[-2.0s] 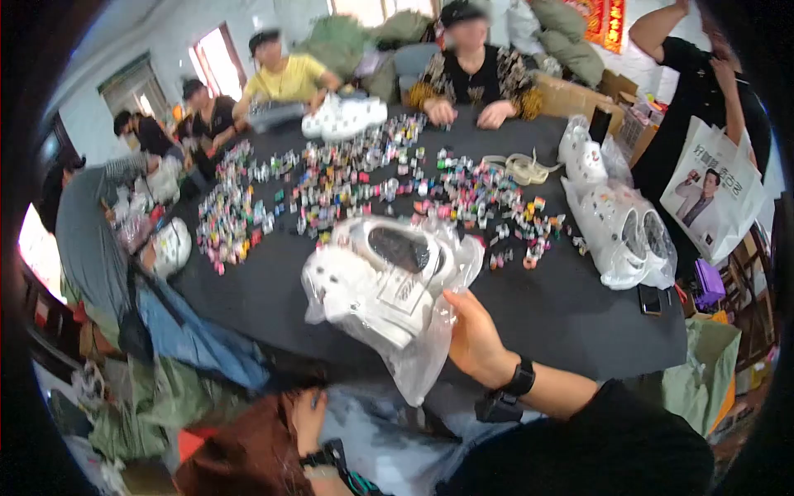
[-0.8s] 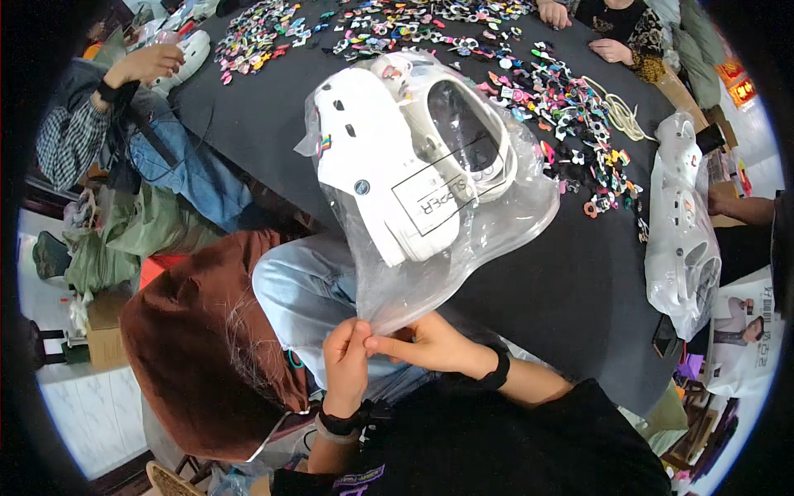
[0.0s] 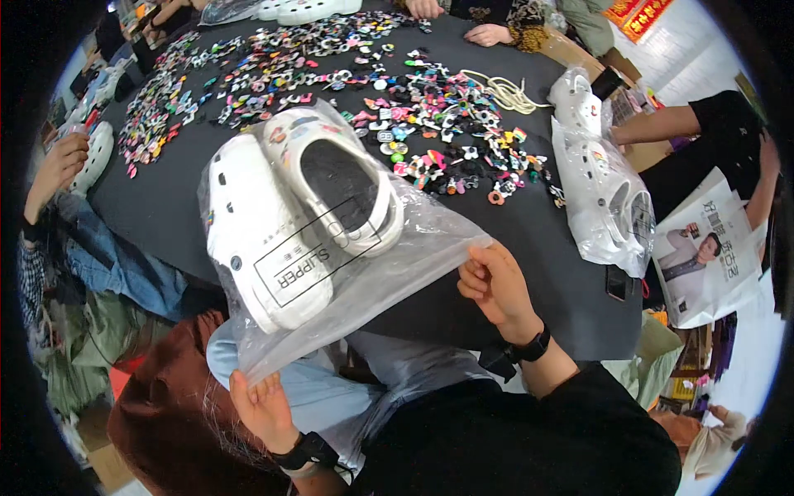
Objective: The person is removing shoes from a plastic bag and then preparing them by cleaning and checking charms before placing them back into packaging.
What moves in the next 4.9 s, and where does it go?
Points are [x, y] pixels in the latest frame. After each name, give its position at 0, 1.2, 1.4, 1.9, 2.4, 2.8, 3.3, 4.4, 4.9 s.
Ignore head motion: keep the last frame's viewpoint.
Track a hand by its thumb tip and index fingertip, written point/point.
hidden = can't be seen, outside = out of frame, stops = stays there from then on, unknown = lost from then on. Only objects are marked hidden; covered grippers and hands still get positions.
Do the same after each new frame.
translucent plastic slipper bag: [325, 238] [316, 236] [313, 236] [292, 251] [309, 240] [297, 233] [314, 207] [313, 167] [335, 178]
white clog with rainbow charm: [263, 233] [263, 233] [263, 233] [263, 233] [263, 233] [263, 233] [263, 233] [263, 233] [282, 197]
white clog with blue car charm: [333, 177] [333, 177] [333, 177] [333, 177] [333, 177] [333, 177] [345, 162] [367, 152] [374, 186]
left hand: [232, 372]/[246, 396] [328, 344]/[317, 334] [317, 342]/[311, 333] [235, 340]/[224, 326] [336, 357]/[316, 355] [311, 341]/[259, 322] [325, 298]/[262, 279] [307, 359]/[270, 322] [326, 362]/[288, 326]
right hand: [474, 246]/[481, 262] [398, 345]/[382, 311] [397, 336]/[381, 304] [373, 343]/[347, 306] [389, 329]/[371, 274] [350, 294]/[332, 222] [358, 243]/[352, 227] [349, 243]/[342, 219] [360, 302]/[333, 268]

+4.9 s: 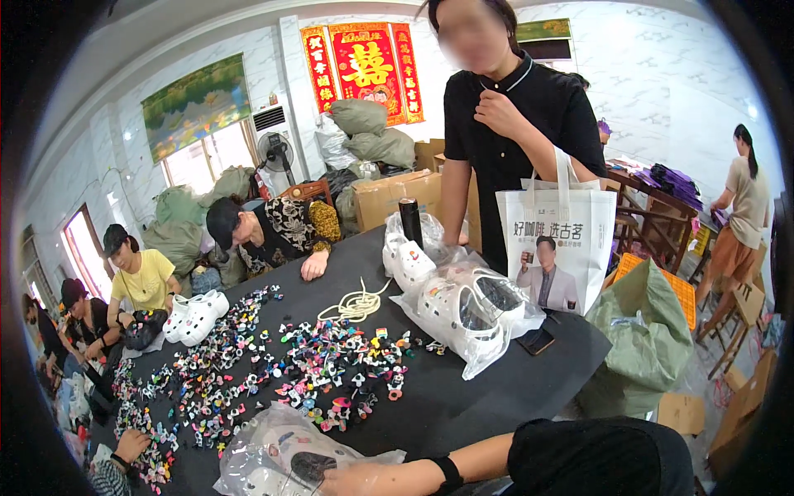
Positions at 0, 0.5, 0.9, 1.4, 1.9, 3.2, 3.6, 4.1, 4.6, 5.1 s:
translucent plastic slipper bag: [288, 459] [311, 479] [318, 487] outside outside outside outside outside outside outside
white clog with rainbow charm: [267, 484] outside outside outside outside outside outside outside [228, 477] [209, 492]
white clog with blue car charm: [304, 456] [332, 462] [331, 464] outside outside outside outside [348, 475] [281, 455] [277, 466]
right hand: outside outside outside outside outside outside outside [477, 488]/[442, 481] outside/[239, 480] [302, 484]/[274, 480]

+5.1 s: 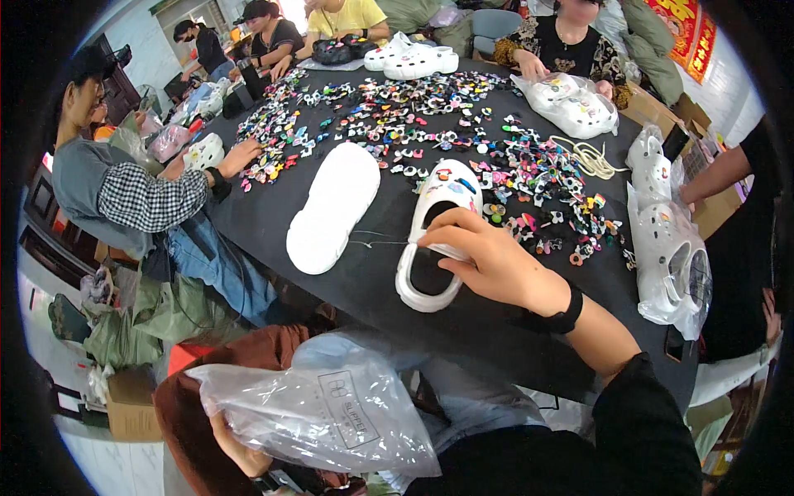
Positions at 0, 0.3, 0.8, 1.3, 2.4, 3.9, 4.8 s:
translucent plastic slipper bag: [323, 412] [340, 379] [386, 354] [414, 378] [414, 378] [414, 338] [341, 324]
white clog with rainbow charm: [333, 207] [333, 207] [363, 200] [363, 217] [361, 232] [407, 209] [407, 209]
white clog with blue car charm: [440, 229] [450, 243] [449, 234] [457, 232] [431, 258] [458, 217] [458, 217]
left hand: [247, 431]/[213, 392] [263, 374]/[219, 338] [342, 277]/[312, 214] [278, 236]/[307, 231] [308, 279]/[321, 282] [289, 377]/[270, 364] [194, 331]/[211, 315]
right hand: [446, 267]/[425, 242] [435, 296]/[418, 275] [427, 328]/[411, 307] [436, 326]/[426, 307] [415, 324]/[401, 327] [501, 207]/[476, 219] [443, 250]/[423, 238]

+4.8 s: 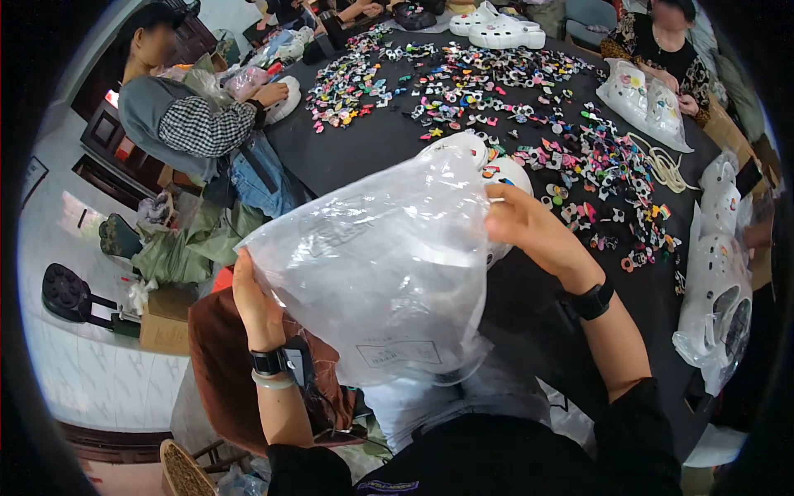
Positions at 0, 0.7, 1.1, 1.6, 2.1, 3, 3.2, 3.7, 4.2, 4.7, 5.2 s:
translucent plastic slipper bag: [378, 267] [361, 251] [371, 262] [445, 234] [441, 243] [434, 250] [428, 258] [445, 253] [440, 239] [439, 244] [450, 250]
left hand: [240, 251]/[260, 239] [195, 268]/[217, 247] [193, 236]/[226, 214] [355, 266]/[369, 254] [344, 274]/[364, 268] [330, 284]/[350, 270] [315, 288]/[335, 272] [312, 289]/[331, 273] [322, 308]/[338, 289] [349, 336]/[365, 323] [352, 337]/[369, 330]
right hand: [489, 214]/[474, 200] [474, 266]/[485, 267] [511, 263]/[504, 259] [547, 158]/[539, 162] [541, 211]/[545, 218] [541, 206]/[541, 212] [552, 188]/[552, 198] [544, 196]/[544, 204] [537, 200]/[539, 220] [540, 267]/[535, 255] [559, 264]/[565, 256]

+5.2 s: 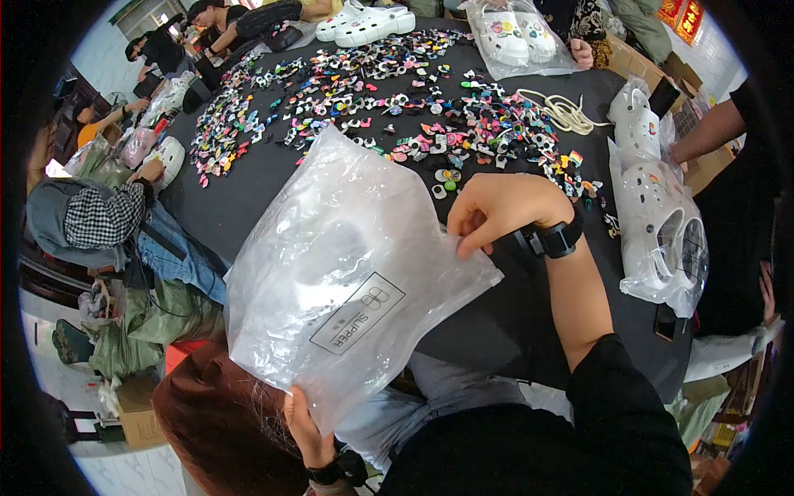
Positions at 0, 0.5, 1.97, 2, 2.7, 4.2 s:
left hand: [292, 388]/[305, 375] [300, 388]/[310, 375] [303, 398]/[308, 382] [303, 398]/[308, 382] [307, 394]/[317, 377] [237, 324]/[258, 308]
right hand: [465, 258]/[471, 246] [460, 255]/[469, 240] [456, 252]/[455, 240] [456, 254]/[455, 241] [458, 235]/[457, 227] [437, 175]/[437, 191]

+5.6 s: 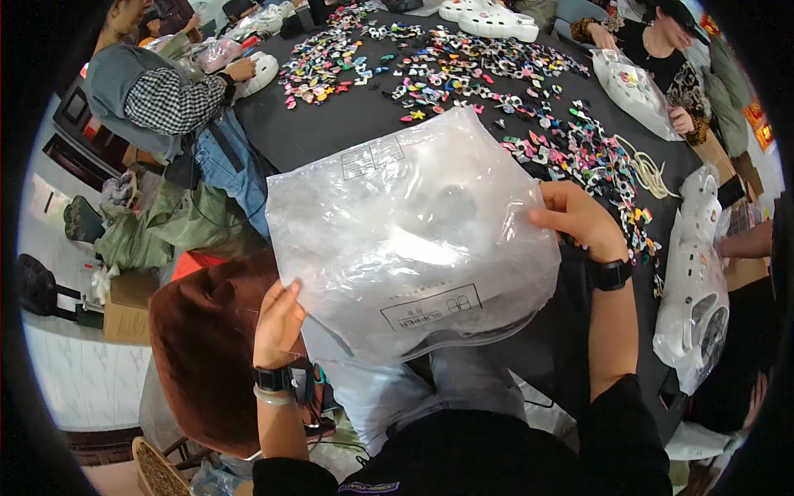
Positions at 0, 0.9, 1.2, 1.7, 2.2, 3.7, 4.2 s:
translucent plastic slipper bag: [416, 238] [422, 288] [421, 302] [420, 250] [411, 235] [420, 293] [418, 344]
left hand: [290, 281]/[307, 266] [274, 318]/[288, 305] [265, 339]/[286, 311] [300, 314]/[268, 260] [311, 323]/[262, 269] [334, 327]/[344, 294] [331, 310]/[333, 300]
right hand: [526, 218]/[516, 212] [540, 225]/[518, 227] [549, 227]/[520, 218] [526, 196]/[519, 136] [530, 174]/[518, 145] [461, 282]/[447, 266] [495, 292]/[485, 310]

